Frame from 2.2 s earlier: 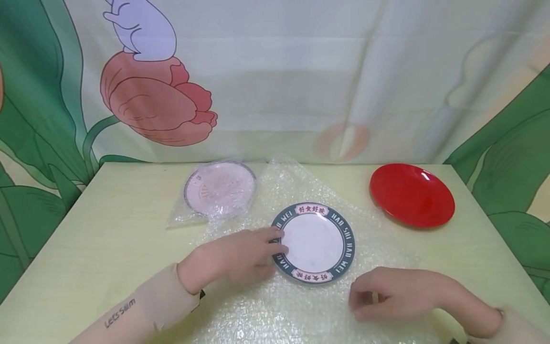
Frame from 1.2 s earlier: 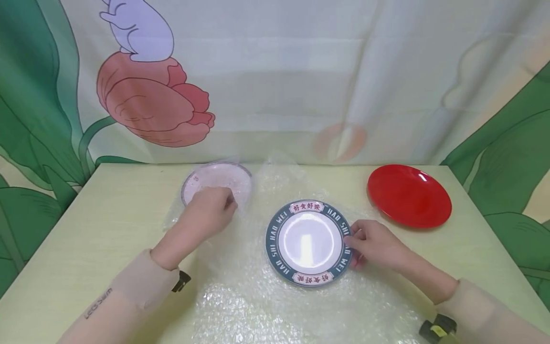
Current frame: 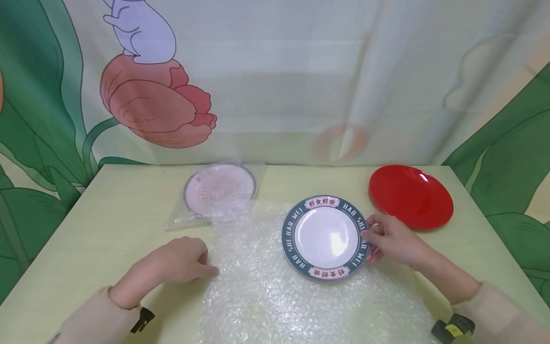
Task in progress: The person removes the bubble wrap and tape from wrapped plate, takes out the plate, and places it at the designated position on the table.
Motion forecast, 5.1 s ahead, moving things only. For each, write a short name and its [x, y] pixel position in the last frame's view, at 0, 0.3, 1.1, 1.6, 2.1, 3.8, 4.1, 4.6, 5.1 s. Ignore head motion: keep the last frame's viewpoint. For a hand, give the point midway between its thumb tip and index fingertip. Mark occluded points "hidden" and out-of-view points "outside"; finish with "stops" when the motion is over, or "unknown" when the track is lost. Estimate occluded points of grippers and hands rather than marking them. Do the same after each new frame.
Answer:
white plate with teal lettered rim: [326, 237] [326, 247] [348, 232] [391, 201] [416, 199] [413, 193] stops
left hand: [210, 262] [213, 258] [209, 264] [207, 266] [206, 267] [205, 266] [205, 264] [199, 240] [183, 196]
right hand: [345, 226] [345, 237] [367, 228] [403, 208] [423, 209] [416, 203] [362, 227] [315, 266] unknown

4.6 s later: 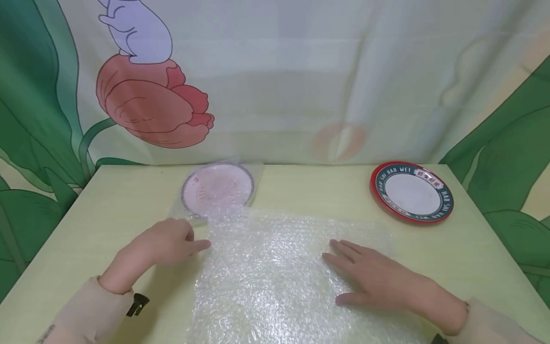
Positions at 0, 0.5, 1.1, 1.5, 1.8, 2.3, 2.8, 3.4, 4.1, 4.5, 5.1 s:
clear bubble wrap sheet: [302, 283] [301, 282] [299, 282] [299, 282] [299, 282] [299, 282] [298, 280] [296, 266] [296, 252] stops
pale pink patterned plate: [217, 190] [217, 190] [219, 190] [218, 184] [213, 175] [212, 158] [248, 171] [280, 213] [282, 234] [283, 238] [290, 244]
clear bubble wrap sheet: [214, 195] [214, 195] [216, 194] [216, 187] [213, 177] [213, 160] [249, 172] [281, 215] [283, 236] [284, 240] [290, 246]
left hand: [200, 241] [183, 196] [192, 200] [190, 183] [186, 171] [183, 158] [211, 169] [238, 202] [242, 218] [243, 221] [251, 229]

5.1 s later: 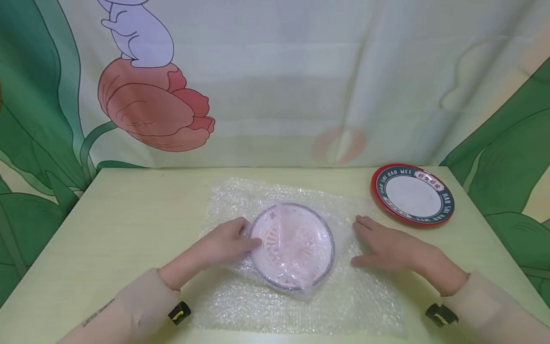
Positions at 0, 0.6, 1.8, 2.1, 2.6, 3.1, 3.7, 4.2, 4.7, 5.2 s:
left hand: [252, 232] [256, 224] [275, 250] [273, 250] [273, 246] [271, 246] [270, 248] [269, 263] [271, 267] [271, 267]
right hand: [338, 233] [318, 236] [291, 266] stops

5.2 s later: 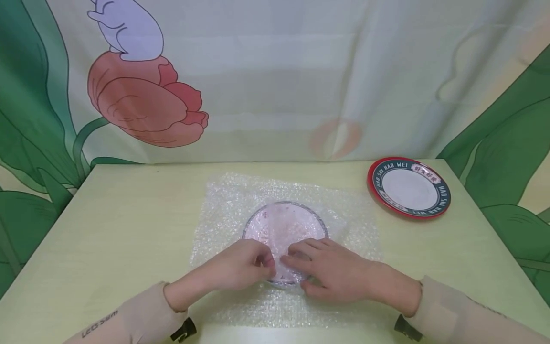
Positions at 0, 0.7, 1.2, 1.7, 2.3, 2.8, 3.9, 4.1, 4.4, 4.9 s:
pale pink patterned plate: [285, 245] [285, 245] [284, 246] [283, 245] [284, 245] [286, 244] [285, 233] [286, 234] [287, 233] [280, 228]
clear bubble wrap sheet: [286, 244] [285, 244] [285, 245] [284, 244] [285, 244] [287, 243] [285, 232] [286, 233] [287, 232] [280, 227]
left hand: [267, 262] [266, 272] [263, 267] [260, 267] [265, 262] [268, 269] [264, 246] [264, 244] [264, 248] [264, 237]
right hand: [283, 259] [279, 267] [279, 261] [279, 262] [279, 263] [282, 262] [282, 243] [283, 244] [284, 244] [283, 238]

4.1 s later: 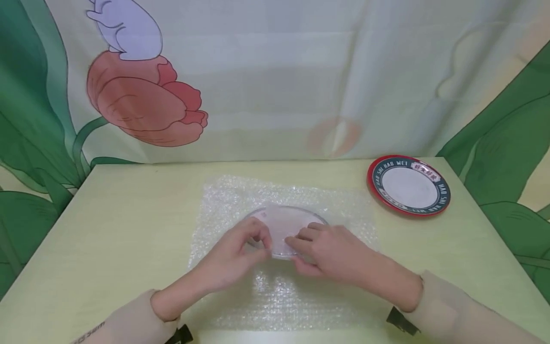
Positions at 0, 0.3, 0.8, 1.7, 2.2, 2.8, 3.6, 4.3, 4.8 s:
pale pink patterned plate: [285, 232] [286, 232] [280, 227] [282, 220] [285, 226] [286, 228] [286, 229] [285, 229] [286, 234]
clear bubble wrap sheet: [285, 231] [286, 231] [280, 226] [279, 219] [283, 225] [285, 227] [285, 228] [285, 228] [286, 233]
left hand: [264, 243] [264, 247] [264, 235] [271, 234] [269, 244] [268, 248] [264, 249] [266, 253] [263, 250]
right hand: [283, 242] [284, 243] [282, 237] [283, 226] [279, 237] [279, 242] [277, 246] [278, 244] [276, 252]

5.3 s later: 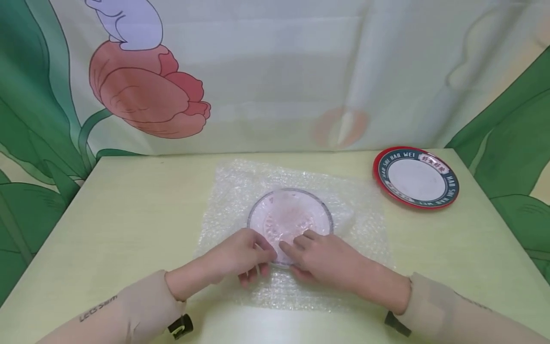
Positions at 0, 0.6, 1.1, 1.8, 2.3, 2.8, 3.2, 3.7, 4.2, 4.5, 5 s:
clear bubble wrap sheet: [290, 226] [290, 228] [289, 228] [290, 223] [290, 223] [287, 220] [286, 216] stops
left hand: [269, 249] [271, 254] [267, 255] [268, 245] [263, 214] [257, 173] [253, 150] [249, 140] [261, 141] [265, 143] [273, 186]
right hand: [280, 247] [281, 252] [279, 250] [280, 245] [288, 250] [291, 251] stops

